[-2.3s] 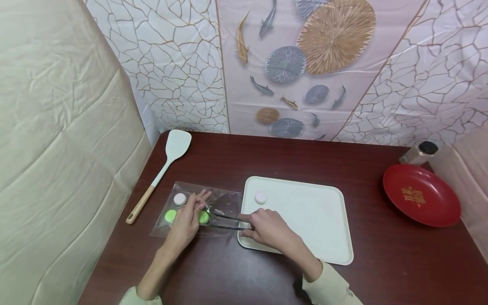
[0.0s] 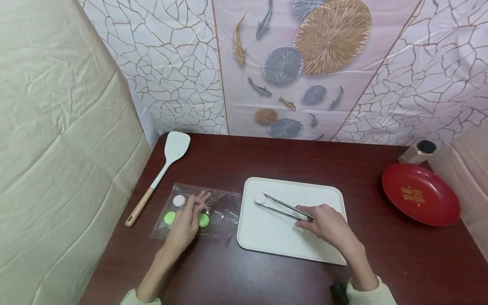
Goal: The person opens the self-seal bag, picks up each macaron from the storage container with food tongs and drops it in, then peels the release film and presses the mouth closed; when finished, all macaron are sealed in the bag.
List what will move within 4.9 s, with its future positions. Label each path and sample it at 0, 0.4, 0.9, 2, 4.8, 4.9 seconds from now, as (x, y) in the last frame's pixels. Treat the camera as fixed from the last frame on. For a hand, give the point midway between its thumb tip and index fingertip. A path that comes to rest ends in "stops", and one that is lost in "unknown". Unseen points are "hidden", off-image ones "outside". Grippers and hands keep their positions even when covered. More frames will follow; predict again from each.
metal food tongs: (294, 213) (279, 216) (264, 216) (243, 211) hidden (381, 242)
pale pink macaron: (259, 198) (243, 204) (228, 207) (209, 203) hidden hidden
left hand: (208, 205) (209, 205) (208, 205) (208, 204) (238, 197) (238, 197)
right hand: (298, 216) (287, 219) (274, 220) (248, 213) unknown

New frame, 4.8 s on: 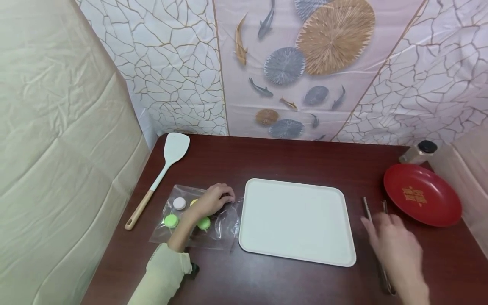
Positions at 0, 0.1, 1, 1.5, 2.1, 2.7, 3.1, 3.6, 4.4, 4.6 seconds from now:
pale pink macaron: hidden hidden hidden (207, 206) (202, 210) (194, 216) (195, 214) stops
clear self-seal bag with macarons: (198, 217) (198, 217) (199, 216) (201, 220) (212, 220) (209, 210) (210, 211) (210, 215) stops
left hand: (239, 199) (239, 198) (234, 192) (219, 184) (196, 186) (180, 191) (182, 189) (187, 186) (195, 188) (195, 190)

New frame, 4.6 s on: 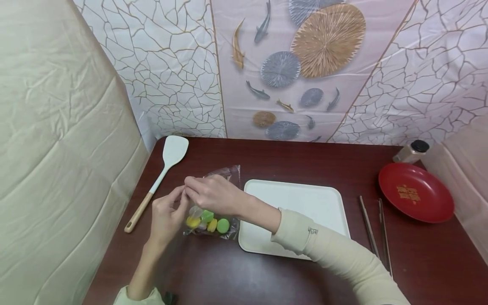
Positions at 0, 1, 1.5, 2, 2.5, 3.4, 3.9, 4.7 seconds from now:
thin release film strip: hidden hidden (197, 187) (226, 185) (257, 188) (283, 192) (322, 204) (368, 262)
left hand: (195, 190) (195, 193) (189, 190) (188, 188) stops
right hand: (197, 187) (198, 188) (205, 187) (248, 181) (282, 183) (317, 187) (338, 198) (372, 231)

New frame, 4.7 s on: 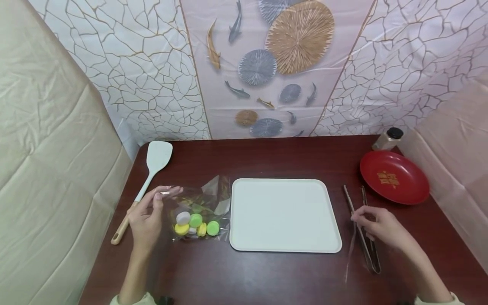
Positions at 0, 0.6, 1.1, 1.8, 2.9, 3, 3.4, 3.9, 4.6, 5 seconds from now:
clear self-seal bag with macarons: (200, 210) (199, 209) (199, 209) (197, 208) (197, 214) (197, 214) (198, 214) (198, 217) stops
thin release film strip: (351, 248) (353, 227) (347, 226) stops
left hand: (172, 190) (169, 192) (168, 191) (167, 192) (166, 202) (167, 202) (174, 204) (171, 201) stops
right hand: (355, 219) (362, 202) (345, 180) (223, 187) (230, 192) (231, 192) (231, 193) (205, 191) (181, 197) (203, 196)

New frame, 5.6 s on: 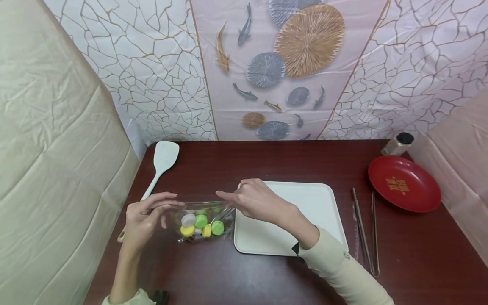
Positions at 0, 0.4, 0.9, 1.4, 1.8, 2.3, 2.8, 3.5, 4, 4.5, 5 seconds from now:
pale pink macaron: (188, 219) (188, 221) (181, 240) (192, 225) (197, 219) (196, 216) (196, 213) (196, 213) (196, 213) (196, 213) hidden
clear self-seal bag with macarons: (204, 221) (204, 223) (194, 238) (205, 226) (209, 219) (207, 215) stops
left hand: (178, 200) (178, 203) (173, 218) (185, 201) (191, 195) (199, 192) (200, 195) (199, 192) (209, 166) (240, 169) (237, 166)
right hand: (226, 200) (234, 202) (228, 224) (232, 198) (236, 189) (238, 185) (239, 183) (246, 177) (310, 186) (328, 196) (329, 193)

